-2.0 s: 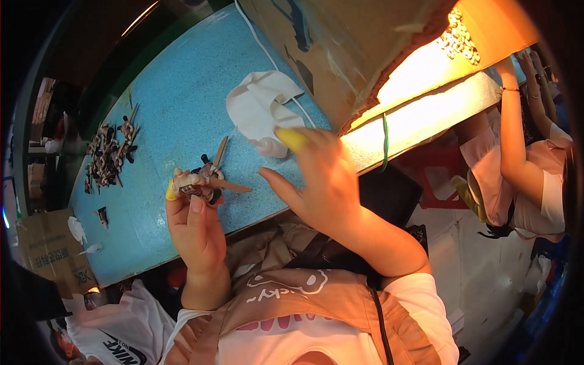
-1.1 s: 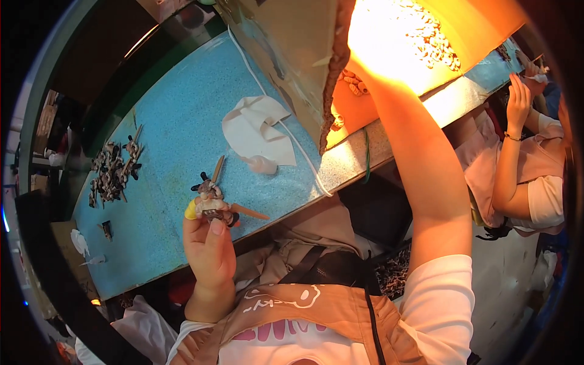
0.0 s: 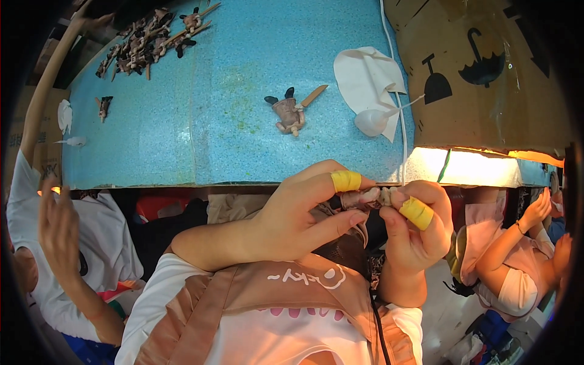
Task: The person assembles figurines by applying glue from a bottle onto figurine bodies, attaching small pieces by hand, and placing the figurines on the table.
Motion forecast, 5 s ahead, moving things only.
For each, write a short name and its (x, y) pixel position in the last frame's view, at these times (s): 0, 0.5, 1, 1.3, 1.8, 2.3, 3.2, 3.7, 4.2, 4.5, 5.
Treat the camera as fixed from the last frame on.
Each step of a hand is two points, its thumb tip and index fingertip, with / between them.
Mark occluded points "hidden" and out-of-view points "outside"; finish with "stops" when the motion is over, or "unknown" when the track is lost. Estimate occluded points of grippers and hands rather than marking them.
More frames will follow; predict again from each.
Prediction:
brown figurine with sword: (358, 198) (353, 198) (360, 203) (353, 206) (347, 209) (329, 181) (403, 221) (393, 186) (395, 204) (376, 221) (387, 207)
small beige collar piece: (386, 196) (380, 201) (374, 218) (360, 219) (352, 219) (318, 183) (397, 217) hidden hidden hidden hidden
left hand: (357, 219)/(367, 187) (349, 216)/(360, 184) (347, 219)/(361, 183) (340, 227)/(361, 191) (341, 222)/(357, 188) (306, 179)/(334, 158) (403, 220)/(406, 213) (387, 206)/(396, 196) (390, 225)/(404, 209) (373, 235)/(383, 226) (388, 218)/(389, 216)
right hand: (372, 209)/(397, 197) (373, 211)/(395, 201) (366, 216)/(385, 223) (369, 226)/(382, 212) (361, 219)/(371, 210) (436, 218)/(444, 214) (355, 226)/(357, 224) (330, 218)/(328, 221) (322, 195)/(320, 196) (334, 100)/(334, 99) (362, 93)/(369, 87)

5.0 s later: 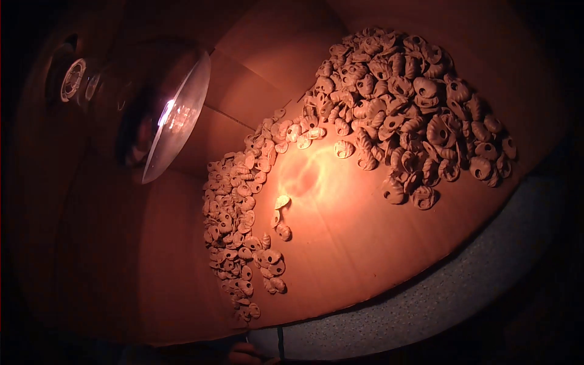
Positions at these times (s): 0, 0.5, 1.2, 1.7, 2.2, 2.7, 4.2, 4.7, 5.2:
brown figurine with sword: outside (254, 359) outside outside (201, 346) (197, 359) (201, 358) (204, 360) (191, 317)
small beige collar piece: hidden hidden hidden hidden (198, 346) (194, 360) (201, 352) (204, 354) hidden
black plastic tray: hidden hidden hidden hidden outside (400, 320) hidden hidden hidden
left hand: outside outside/(258, 363) outside outside (201, 352)/(203, 341) (196, 364)/(197, 352) outside/(205, 349) outside/(202, 349) (190, 329)/(195, 312)
right hand: (352, 220)/(360, 206) (377, 320)/(391, 301) (487, 364)/(487, 363) unknown

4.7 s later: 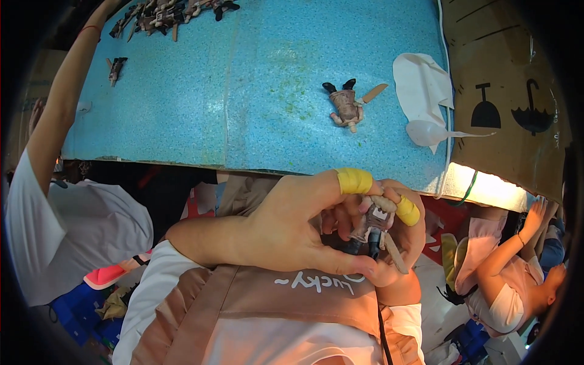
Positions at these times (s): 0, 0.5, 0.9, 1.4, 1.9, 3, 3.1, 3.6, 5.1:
brown figurine with sword: (377, 219) (323, 104) (351, 145) hidden hidden hidden hidden hidden hidden
brown figurine with sword: (345, 105) (345, 105) (355, 113) hidden hidden hidden hidden hidden hidden
white glue bottle with long nozzle: (424, 133) (424, 133) (424, 133) (424, 133) (425, 138) (413, 284) (413, 285) (414, 280) (420, 279)
brown figurine with sword: hidden hidden hidden hidden (238, 4) (364, 188) (366, 185) (368, 183) (361, 177)
brown figurine with sword: (201, 5) (201, 5) (201, 5) (201, 5) (234, 30) (240, 30) stops
brown figurine with sword: hidden (218, 4) (218, 4) (218, 4) (219, 59) (212, 55) stops
left hand: (359, 276)/(371, 193) (327, 136)/(323, 95) (349, 171)/(360, 125) unknown
right hand: (354, 270)/(383, 190) (393, 213)/(443, 177) (409, 158)/(439, 140) (390, 153)/(414, 125) (400, 153)/(417, 131) (406, 307)/(425, 298) (407, 304)/(429, 297) (408, 305)/(426, 296) (415, 301)/(433, 294)

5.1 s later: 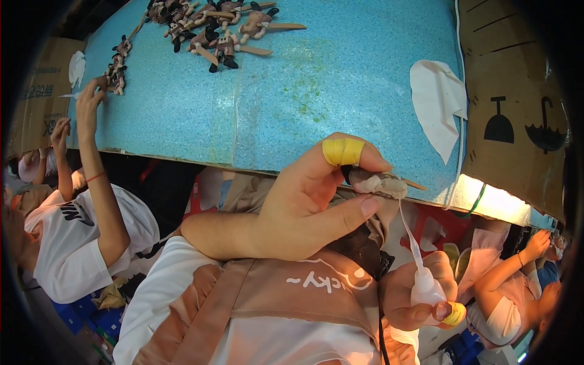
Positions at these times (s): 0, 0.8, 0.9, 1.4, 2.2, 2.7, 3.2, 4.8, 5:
white glue bottle with long nozzle: (427, 290) (416, 286) (417, 285) (408, 129) (413, 127) stops
brown figurine with sword: (376, 182) (374, 182) (373, 180) (333, 140) (366, 170) (397, 227) (387, 222) (381, 228) (380, 223)
small beige collar piece: hidden hidden hidden hidden hidden (443, 216) (425, 229) (383, 238) (383, 233)
left hand: (370, 209)/(379, 169) (374, 207)/(381, 162) (370, 204)/(378, 160) (329, 164)/(324, 105) (359, 185)/(364, 143) (382, 240)/(402, 201) (379, 243)/(395, 207) (369, 245)/(396, 210) (371, 237)/(398, 200)
right hand: (420, 312)/(438, 305) (412, 311)/(430, 301) (409, 317)/(427, 301) (397, 142)/(417, 124) (515, 147)/(518, 142) (436, 227)/(449, 209) (409, 229)/(433, 208) (389, 240)/(403, 231) (387, 236)/(401, 225)

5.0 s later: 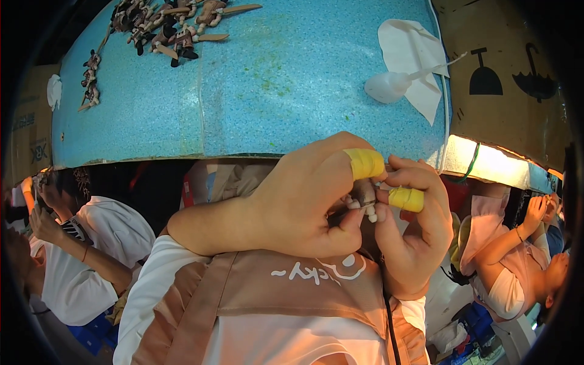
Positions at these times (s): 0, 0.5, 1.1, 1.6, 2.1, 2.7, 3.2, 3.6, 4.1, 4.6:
brown figurine with sword: (364, 194) (379, 184) (378, 192) (385, 195) (370, 191) (355, 186) (333, 144) hidden hidden hidden
small beige collar piece: (369, 205) (385, 167) (384, 175) (393, 178) (367, 186) (342, 181) (321, 137) hidden hidden hidden
brown figurine with sword: (211, 12) (211, 12) (211, 12) (211, 12) (211, 12) (211, 12) (211, 12) (211, 12) (212, 13) (303, 14)
brown figurine with sword: (184, 41) (184, 41) (184, 41) (184, 41) (184, 41) (184, 41) (184, 41) (184, 41) (193, 33) (258, 35)
left hand: (356, 211)/(378, 166) (365, 229)/(383, 149) (359, 251)/(383, 160) (360, 251)/(386, 162) (368, 216)/(382, 136) (349, 194)/(377, 136) (338, 153)/(352, 92) unknown
right hand: (375, 209)/(388, 195) (360, 234)/(396, 161) (364, 249)/(397, 168) (367, 246)/(406, 168) (368, 199)/(392, 178) outside outside/(500, 354) outside (482, 344)/(495, 349) (407, 187)/(432, 158)

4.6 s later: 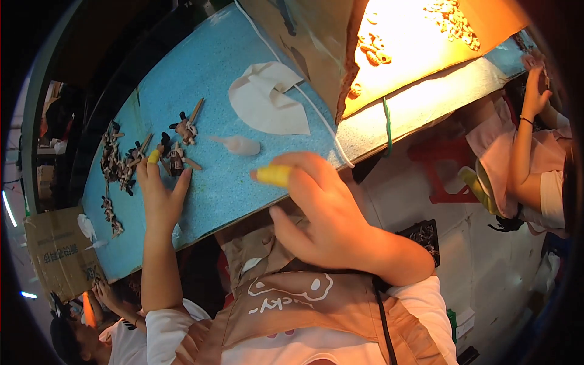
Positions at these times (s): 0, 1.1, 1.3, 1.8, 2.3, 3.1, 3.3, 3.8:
white glue bottle with long nozzle: (242, 145) (252, 141) (267, 143) (365, 243) (332, 290) (336, 292) (336, 290) (341, 280)
brown figurine with sword: hidden (144, 155) (136, 168) (237, 206) (255, 216) (259, 225) (258, 223) (256, 214)
left hand: (177, 172)/(159, 147) (165, 155)/(161, 146) (130, 175)/(141, 154) (274, 219)/(279, 185) (292, 231)/(285, 195) (292, 236)/(287, 204) (293, 235)/(285, 202) (291, 230)/(282, 196)
right hand: (286, 208)/(268, 180) (262, 154)/(259, 132) (272, 160)/(272, 137) (375, 261)/(389, 209) (349, 306)/(364, 292) (352, 311)/(365, 296) (352, 311)/(365, 295) (357, 306)/(371, 288)

